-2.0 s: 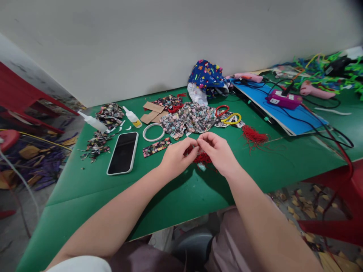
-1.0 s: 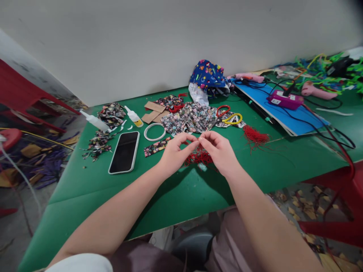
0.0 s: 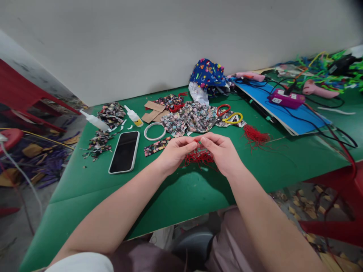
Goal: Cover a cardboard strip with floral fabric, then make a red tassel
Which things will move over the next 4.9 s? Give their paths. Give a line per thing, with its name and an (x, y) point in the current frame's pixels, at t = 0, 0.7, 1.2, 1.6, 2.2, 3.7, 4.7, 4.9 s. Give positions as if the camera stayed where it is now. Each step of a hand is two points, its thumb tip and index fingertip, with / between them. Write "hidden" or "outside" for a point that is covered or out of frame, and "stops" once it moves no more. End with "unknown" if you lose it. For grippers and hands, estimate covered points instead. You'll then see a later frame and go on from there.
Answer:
small bundle of red threads: (199, 142) (202, 147) (224, 135) (238, 129) (206, 140) (202, 144) (189, 151) (188, 150)
left hand: (199, 145)/(196, 147) (201, 147)/(201, 147) (208, 161)/(210, 151) (200, 152)/(203, 150) (198, 145)/(200, 134) (200, 140)/(204, 148) (194, 137)/(194, 134) (195, 138)/(193, 131)
right hand: (200, 140)/(196, 140) (203, 140)/(203, 140) (237, 120)/(235, 122) (255, 115)/(248, 118) (210, 144)/(210, 145) (204, 145)/(203, 146) (194, 153)/(193, 156) (194, 157)/(194, 159)

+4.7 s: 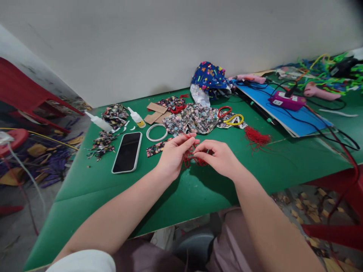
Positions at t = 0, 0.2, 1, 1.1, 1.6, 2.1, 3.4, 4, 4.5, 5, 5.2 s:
small bundle of red threads: (190, 152) (190, 151) (202, 147) (204, 152) (211, 146) (211, 143) (201, 146) (201, 145) (200, 147) (203, 147) (207, 143)
left hand: (196, 139)/(196, 135) (196, 139)/(195, 132) (209, 164)/(203, 134) (209, 167)/(206, 137) (208, 167)/(211, 152) (202, 148)/(201, 133) (201, 152)/(203, 136) (202, 155)/(203, 135) (202, 158)/(205, 137) (202, 157)/(202, 134) (196, 146)/(196, 132)
right hand: (195, 154)/(195, 157) (195, 158)/(195, 160) (205, 148)/(204, 149) (206, 146)/(206, 146) (214, 135)/(214, 135) (213, 136)/(213, 136) (205, 140)/(204, 141) (206, 139)/(205, 139) (204, 141)/(204, 141) (209, 137)/(208, 137) (215, 134)/(215, 135)

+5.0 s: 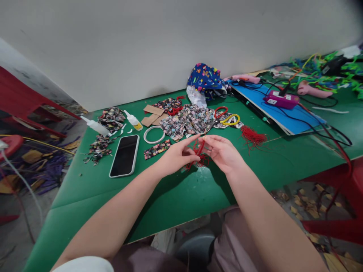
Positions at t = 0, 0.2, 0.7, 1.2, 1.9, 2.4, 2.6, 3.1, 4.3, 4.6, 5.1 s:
small bundle of red threads: (200, 147) (203, 144) (199, 147) (195, 147) (191, 151) (198, 148) (197, 149) (196, 150) (196, 150) (196, 150) (197, 156)
left hand: (199, 157)/(199, 135) (193, 147)/(193, 133) (189, 140)/(186, 129) (196, 147)/(194, 131) (192, 143)/(187, 131) (194, 148)/(194, 136) (194, 148)/(195, 137) (194, 149)/(198, 139) (195, 147)/(188, 137) (196, 147)/(190, 137) (197, 153)/(200, 136)
right hand: (206, 137)/(205, 138) (211, 135)/(211, 135) (201, 145)/(201, 145) (193, 156)/(191, 160) (194, 153)/(193, 155) (199, 143)/(199, 143) (198, 144)/(198, 143) (196, 146)/(194, 146) stops

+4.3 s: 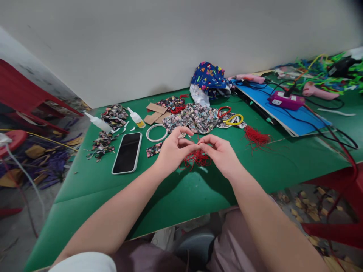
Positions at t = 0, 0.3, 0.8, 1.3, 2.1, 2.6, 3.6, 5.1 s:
small bundle of red threads: (199, 149) (200, 149) (201, 155) (200, 156) (198, 156) (201, 149) (200, 142) (219, 121)
left hand: (199, 146)/(191, 136) (200, 146)/(194, 136) (200, 152)/(204, 135) (201, 150)/(204, 137) (197, 149)/(203, 138) (196, 144)/(198, 131) (199, 142)/(199, 144) (202, 148)/(202, 149)
right hand: (199, 144)/(198, 146) (199, 144)/(199, 147) (198, 143)/(198, 146) (197, 143)/(196, 147) (199, 148)/(195, 149) (202, 140)/(201, 141) (199, 143)/(196, 137) (231, 104)/(230, 107)

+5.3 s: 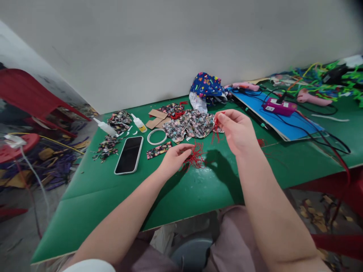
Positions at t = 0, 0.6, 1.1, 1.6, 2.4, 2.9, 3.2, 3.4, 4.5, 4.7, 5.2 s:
small bundle of red threads: (216, 127) (197, 140) (197, 139) (197, 139) (196, 138) (199, 141) (198, 142) (199, 142) (196, 138) (197, 139) (199, 141)
left hand: (193, 149)/(195, 146) (198, 139)/(201, 139) (193, 140)/(196, 141) (193, 140)/(195, 141) (191, 139)/(193, 140) (196, 143)/(199, 145) (197, 143)/(199, 146) (197, 143)/(199, 146) (192, 140)/(195, 141) (193, 141)/(196, 141) (195, 142)/(198, 142)
right hand: (217, 115)/(219, 116) (196, 135)/(198, 135) (209, 126)/(203, 127) (200, 138)/(199, 138) (201, 136)/(199, 133) (199, 138)/(198, 139) (199, 137)/(199, 140) (200, 137)/(200, 139) (198, 140)/(197, 138) (199, 139)/(199, 140) (201, 135)/(200, 137)

